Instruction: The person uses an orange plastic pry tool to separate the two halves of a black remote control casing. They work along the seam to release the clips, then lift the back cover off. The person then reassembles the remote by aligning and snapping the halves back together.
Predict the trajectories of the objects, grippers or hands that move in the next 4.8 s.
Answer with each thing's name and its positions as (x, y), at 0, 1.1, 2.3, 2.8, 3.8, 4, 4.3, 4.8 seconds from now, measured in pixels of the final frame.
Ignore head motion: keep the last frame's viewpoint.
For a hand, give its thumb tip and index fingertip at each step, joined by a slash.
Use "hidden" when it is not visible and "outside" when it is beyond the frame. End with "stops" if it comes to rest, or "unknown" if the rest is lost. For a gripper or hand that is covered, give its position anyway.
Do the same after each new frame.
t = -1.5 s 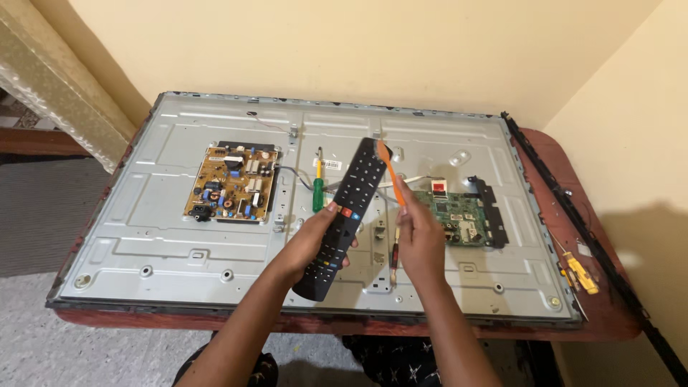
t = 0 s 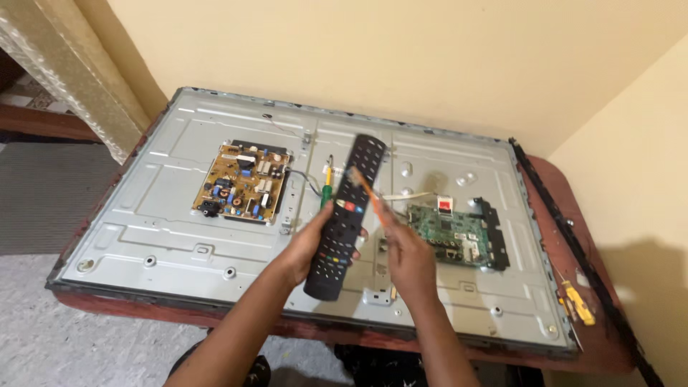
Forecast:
black remote control: (346, 217) (326, 204) (334, 211) (346, 221) (345, 220) (355, 227) (309, 198) (328, 204)
orange toothbrush: (375, 201) (335, 227) (349, 217) (369, 205) (382, 212) (401, 201) (348, 254) (356, 242)
left hand: (327, 204)/(356, 215) (306, 197)/(339, 205) (315, 204)/(343, 215) (329, 208)/(356, 222) (330, 207)/(355, 224) (335, 211)/(360, 228) (290, 189)/(324, 194) (309, 194)/(342, 207)
right hand: (388, 233)/(378, 201) (340, 257)/(341, 223) (350, 253)/(357, 218) (386, 237)/(375, 205) (408, 233)/(386, 215) (420, 233)/(401, 201) (371, 263)/(350, 247) (378, 254)/(359, 232)

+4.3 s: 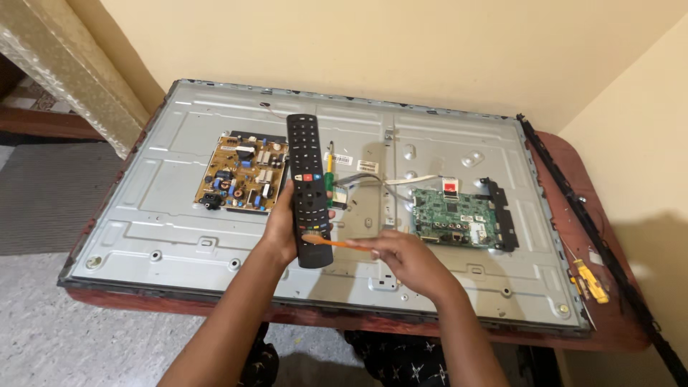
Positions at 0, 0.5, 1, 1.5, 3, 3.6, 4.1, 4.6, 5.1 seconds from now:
black remote control: (308, 189) (328, 194) (304, 187) (304, 188) (324, 188) (332, 198) (322, 194) (323, 216) (334, 232)
orange toothbrush: (349, 245) (357, 232) (350, 229) (347, 235) (367, 192) (388, 207) (351, 219) (397, 208) (369, 238)
left hand: (288, 181)/(323, 185) (308, 185)/(342, 197) (286, 180)/(319, 183) (289, 183)/(309, 190) (316, 185)/(332, 191) (314, 183)/(347, 187) (302, 177)/(336, 198) (337, 215)/(314, 186) (345, 245)/(325, 209)
right hand: (372, 253)/(351, 237) (380, 244)/(359, 222) (371, 245)/(353, 221) (376, 248)/(353, 227) (379, 218)/(375, 197) (396, 220)/(387, 194) (377, 235)/(358, 208) (396, 228)/(396, 210) (358, 263)/(362, 237)

